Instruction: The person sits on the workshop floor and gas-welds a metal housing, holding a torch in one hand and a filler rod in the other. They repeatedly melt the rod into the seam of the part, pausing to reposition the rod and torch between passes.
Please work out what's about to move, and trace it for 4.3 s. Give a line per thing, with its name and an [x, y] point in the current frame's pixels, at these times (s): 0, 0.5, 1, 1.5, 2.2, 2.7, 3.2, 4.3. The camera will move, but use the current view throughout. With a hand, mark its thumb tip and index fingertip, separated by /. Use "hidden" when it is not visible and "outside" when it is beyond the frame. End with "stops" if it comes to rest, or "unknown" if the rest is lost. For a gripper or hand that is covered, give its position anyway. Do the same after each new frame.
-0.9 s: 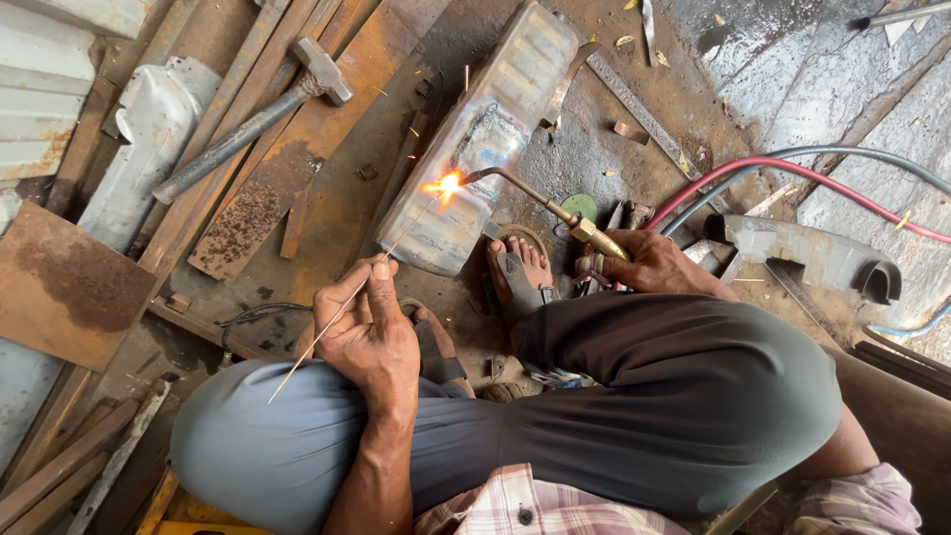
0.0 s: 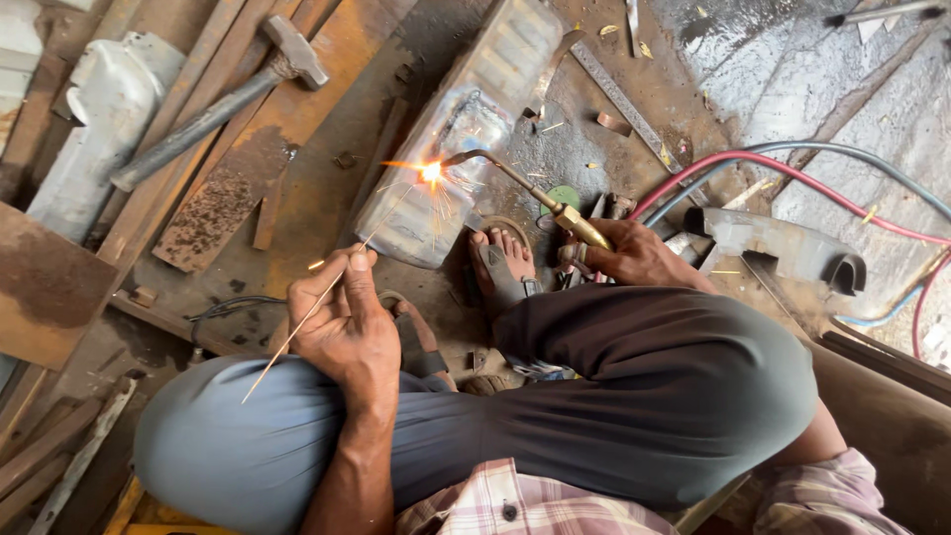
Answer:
brass gas welding torch: [557, 210] [552, 209] [550, 208] [548, 207] [545, 205] [545, 207] [543, 207] [702, 177]
thin metal filler rod: [336, 278] [330, 286] [331, 281] [328, 285] [325, 287] [325, 290] [323, 291] [189, 344]
left hand: [360, 260]/[345, 263] [358, 261]/[345, 261] [358, 261]/[342, 261] [359, 261]/[342, 260] [357, 263]/[345, 262] [357, 261]/[342, 261] [358, 258]/[343, 258] [223, 304]/[210, 322]
right hand: [574, 256]/[567, 242] [566, 255]/[560, 241] [569, 254]/[558, 236] [565, 253]/[555, 237] [565, 250]/[556, 233] [564, 252]/[558, 239] [557, 252]/[554, 241] [657, 225]/[677, 198]

